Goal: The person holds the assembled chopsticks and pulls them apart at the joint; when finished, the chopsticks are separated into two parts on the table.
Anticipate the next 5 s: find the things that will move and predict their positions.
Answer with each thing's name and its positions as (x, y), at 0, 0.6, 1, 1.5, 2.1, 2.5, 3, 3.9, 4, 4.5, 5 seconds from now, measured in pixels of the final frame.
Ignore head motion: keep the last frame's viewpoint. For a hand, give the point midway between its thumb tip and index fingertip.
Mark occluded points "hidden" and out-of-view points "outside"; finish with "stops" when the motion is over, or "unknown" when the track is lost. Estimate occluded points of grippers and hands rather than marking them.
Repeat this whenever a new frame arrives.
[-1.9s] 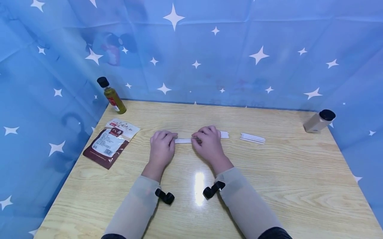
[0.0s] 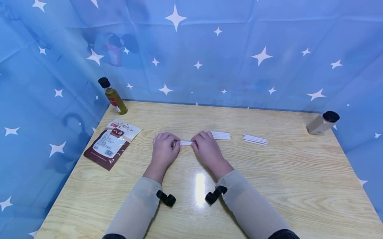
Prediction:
white two-piece chopstick: (184, 141) (185, 141) (186, 138) (189, 141) (196, 142) (209, 144) (232, 146) (240, 144) (240, 144) (228, 140) (227, 138)
left hand: (184, 141) (185, 140) (185, 139) (187, 141) (195, 143) (206, 144) (228, 145) (237, 143) (236, 143) (234, 141) (232, 139)
right hand: (197, 143) (198, 141) (200, 138) (202, 143) (208, 144) (220, 146) (243, 148) (252, 148) (252, 148) (255, 147) (257, 145)

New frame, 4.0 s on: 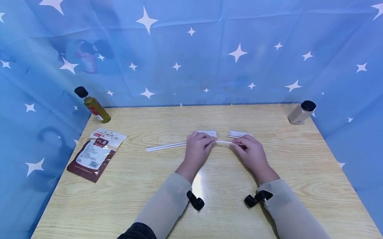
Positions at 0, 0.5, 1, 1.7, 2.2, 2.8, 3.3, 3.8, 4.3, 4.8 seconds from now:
white two-piece chopstick: (223, 141) (211, 139) (210, 137) (210, 138) (211, 138) (210, 138) (204, 139) stops
white two-piece chopstick: (171, 145) (171, 145) (171, 145) (171, 145) (171, 145) (171, 145) (171, 145) (171, 145) (171, 145) (156, 148)
left hand: (221, 141) (219, 139) (217, 137) (215, 138) (217, 138) (217, 138) (213, 136) (197, 140) (177, 142) (166, 144)
right hand: (237, 144) (240, 142) (242, 141) (243, 139) (244, 138) (244, 137) (244, 136) (232, 135) (206, 138) (183, 139)

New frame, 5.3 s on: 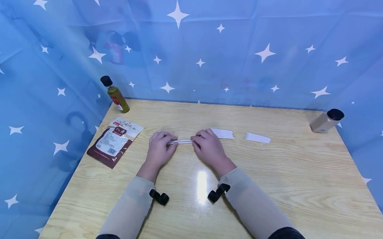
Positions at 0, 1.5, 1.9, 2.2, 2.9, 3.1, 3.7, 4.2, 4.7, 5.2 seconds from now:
white two-piece chopstick: (183, 140) (184, 139) (185, 139) (188, 141) (211, 142) (219, 141) (238, 144) (242, 144) stops
left hand: (182, 141) (180, 139) (181, 138) (184, 140) (207, 141) (214, 140) (231, 143) (236, 142) stops
right hand: (196, 141) (199, 140) (199, 139) (200, 142) (223, 143) (231, 143) (250, 146) (254, 146) stops

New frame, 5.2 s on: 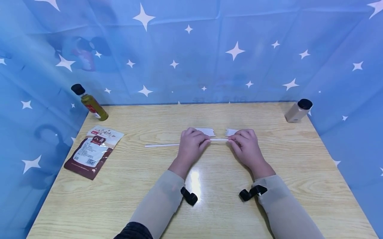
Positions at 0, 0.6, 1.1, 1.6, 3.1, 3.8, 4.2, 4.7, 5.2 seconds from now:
white two-piece chopstick: (220, 139) (219, 140) (209, 137) (206, 136) (206, 137) stops
left hand: (215, 140) (215, 140) (211, 137) (209, 136) (209, 136) (193, 135) (177, 137) (164, 140) (167, 145)
right hand: (233, 141) (233, 141) (239, 138) (243, 138) (240, 137) (225, 133) (197, 136) (176, 143) (176, 144)

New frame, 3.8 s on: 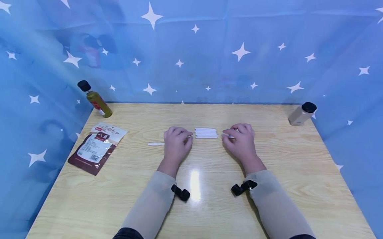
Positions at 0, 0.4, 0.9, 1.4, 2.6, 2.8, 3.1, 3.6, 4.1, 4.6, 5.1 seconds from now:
white two-piece chopstick: (162, 144) (162, 144) (166, 145) (167, 144) (175, 143) (180, 143) (190, 143) (211, 143) (224, 142) (215, 140) (214, 137)
left hand: (196, 135) (180, 136) (167, 139) (170, 144) (178, 142) (183, 142) (192, 142) (210, 142) (222, 143) (218, 141) (217, 139)
right hand: (229, 134) (200, 136) (179, 142) (179, 143) (187, 143) (191, 143) (200, 143) (218, 143) (229, 144) (234, 142) (238, 139)

